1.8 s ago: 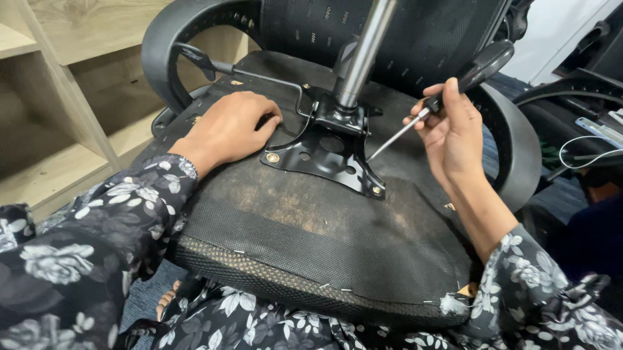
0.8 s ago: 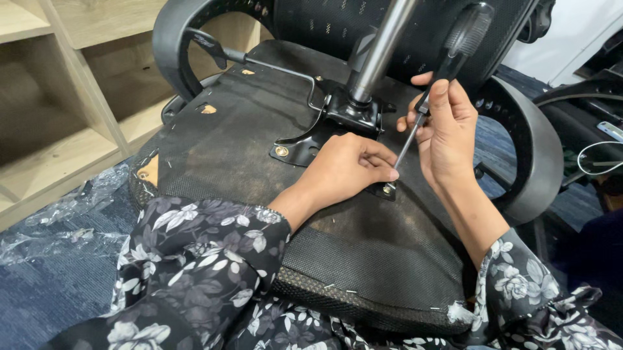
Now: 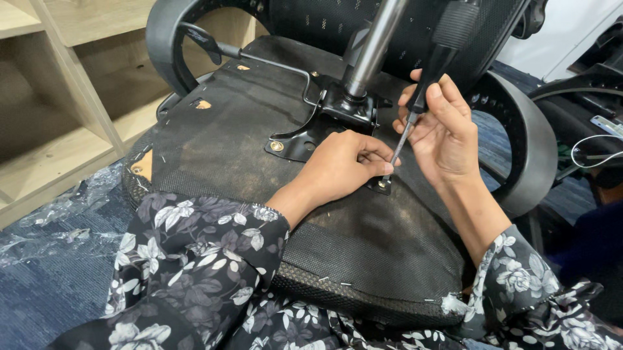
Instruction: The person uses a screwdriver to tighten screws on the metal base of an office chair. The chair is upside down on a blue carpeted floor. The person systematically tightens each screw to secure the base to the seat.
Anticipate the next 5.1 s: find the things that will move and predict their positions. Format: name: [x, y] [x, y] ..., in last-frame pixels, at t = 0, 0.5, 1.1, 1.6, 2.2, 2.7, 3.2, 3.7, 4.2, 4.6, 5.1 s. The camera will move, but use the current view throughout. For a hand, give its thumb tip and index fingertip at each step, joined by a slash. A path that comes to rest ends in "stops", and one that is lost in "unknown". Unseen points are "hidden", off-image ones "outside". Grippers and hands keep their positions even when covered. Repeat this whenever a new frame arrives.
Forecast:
right hand: [436, 84]/[416, 74] [424, 92]/[411, 84] [425, 89]/[399, 69] [434, 92]/[408, 75] [432, 96]/[405, 74] [441, 90]/[412, 72] [434, 93]/[408, 78] [431, 101]/[416, 79] [437, 93]/[415, 73] [437, 92]/[413, 64] [439, 91]/[417, 69]

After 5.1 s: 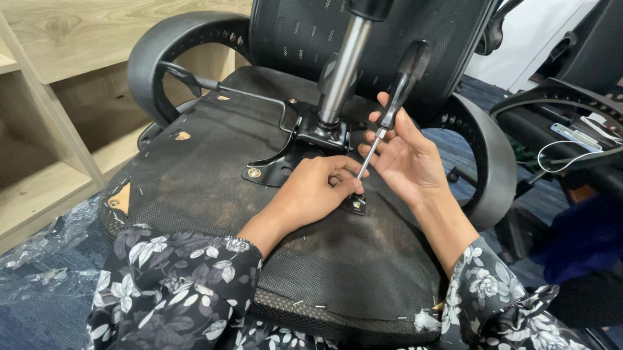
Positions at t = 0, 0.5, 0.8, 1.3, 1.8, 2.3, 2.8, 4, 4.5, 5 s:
black-handled screwdriver: [390, 113] [392, 113] [388, 113] [380, 116] [379, 121] [381, 119] [381, 119] [383, 117] [379, 118] [376, 109]
black office chair: [321, 142] [321, 142] [321, 142] [330, 143] [329, 143] [327, 142] [327, 142] [327, 142] [323, 142] [337, 142]
left hand: [356, 187]/[364, 176] [355, 186]/[360, 176] [352, 184]/[357, 178] [350, 183]/[356, 178] [355, 185]/[359, 180] [363, 186]/[358, 182] [361, 188]/[355, 182] [363, 191]/[362, 179] [359, 196]/[360, 177] [361, 202]/[355, 185]
right hand: [401, 117]/[382, 97] [403, 117]/[383, 99] [399, 119]/[377, 97] [392, 122]/[369, 101] [392, 116]/[370, 104] [391, 115]/[374, 103] [393, 115]/[374, 103] [395, 110]/[372, 97] [392, 112]/[368, 99] [390, 109]/[367, 95]

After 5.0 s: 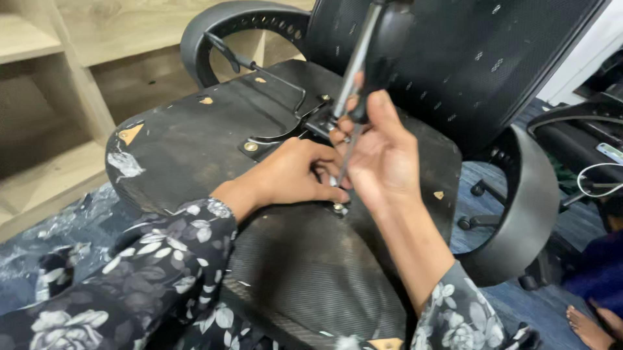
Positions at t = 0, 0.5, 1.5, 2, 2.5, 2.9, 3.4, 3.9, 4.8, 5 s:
black-handled screwdriver: [366, 95] [357, 90] [340, 55] [324, 57] [317, 66] [316, 67] [313, 54] [323, 58] [316, 63] [316, 64]
black office chair: [325, 130] [328, 125] [318, 114] [332, 116] stops
left hand: [342, 198]/[340, 179] [316, 177]/[320, 162] [291, 160]/[284, 117] [279, 138]/[291, 132] [285, 139]/[289, 135] [287, 141]/[290, 136] stops
right hand: [380, 97]/[358, 80] [351, 97]/[345, 90] [342, 55]/[346, 19] [324, 56]/[325, 11] [315, 69]/[314, 26] [312, 62]/[321, 29] [314, 72]/[304, 34] [318, 74]/[313, 64] [325, 70]/[303, 46] [325, 74]/[304, 45]

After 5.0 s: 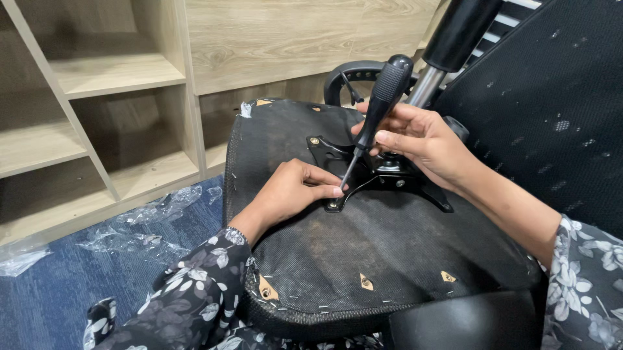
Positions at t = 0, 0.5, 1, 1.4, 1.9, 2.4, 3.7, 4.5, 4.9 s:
right hand: [377, 138]/[360, 109] [372, 143]/[368, 125] [375, 144]/[362, 119] [369, 146]/[368, 125] [372, 144]/[361, 106] [373, 147]/[360, 114] [364, 144]/[368, 111] [361, 149]/[363, 120] [365, 151]/[366, 123]

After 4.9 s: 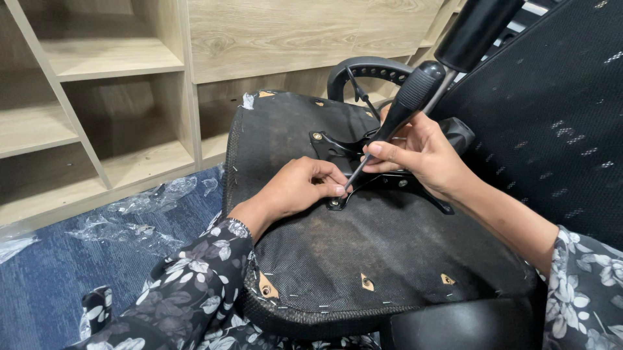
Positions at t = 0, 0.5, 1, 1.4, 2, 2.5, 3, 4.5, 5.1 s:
right hand: [376, 148]/[377, 118] [381, 151]/[372, 133] [380, 142]/[364, 128] [381, 132]/[384, 107] [379, 128]/[379, 91] [386, 127]/[415, 58] [384, 127]/[421, 58] [426, 86]/[433, 69] [432, 85]/[426, 57]

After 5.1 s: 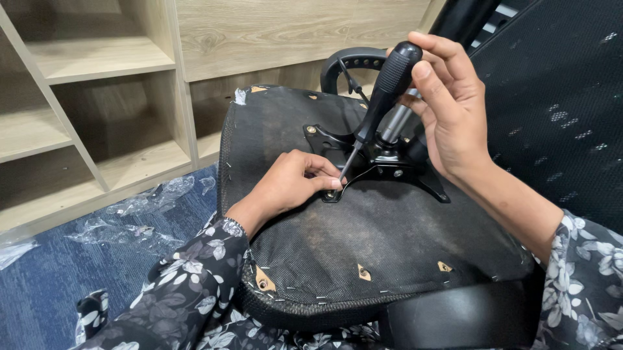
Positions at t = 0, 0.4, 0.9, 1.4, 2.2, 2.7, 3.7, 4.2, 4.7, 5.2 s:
right hand: [420, 70]/[413, 41] [415, 68]/[420, 47] [406, 73]/[405, 32] [411, 72]/[407, 31] [412, 72]/[416, 42] [412, 67]/[414, 37] [413, 65]/[408, 30] [403, 64]/[405, 33] [411, 62]/[410, 38] [408, 60]/[410, 46]

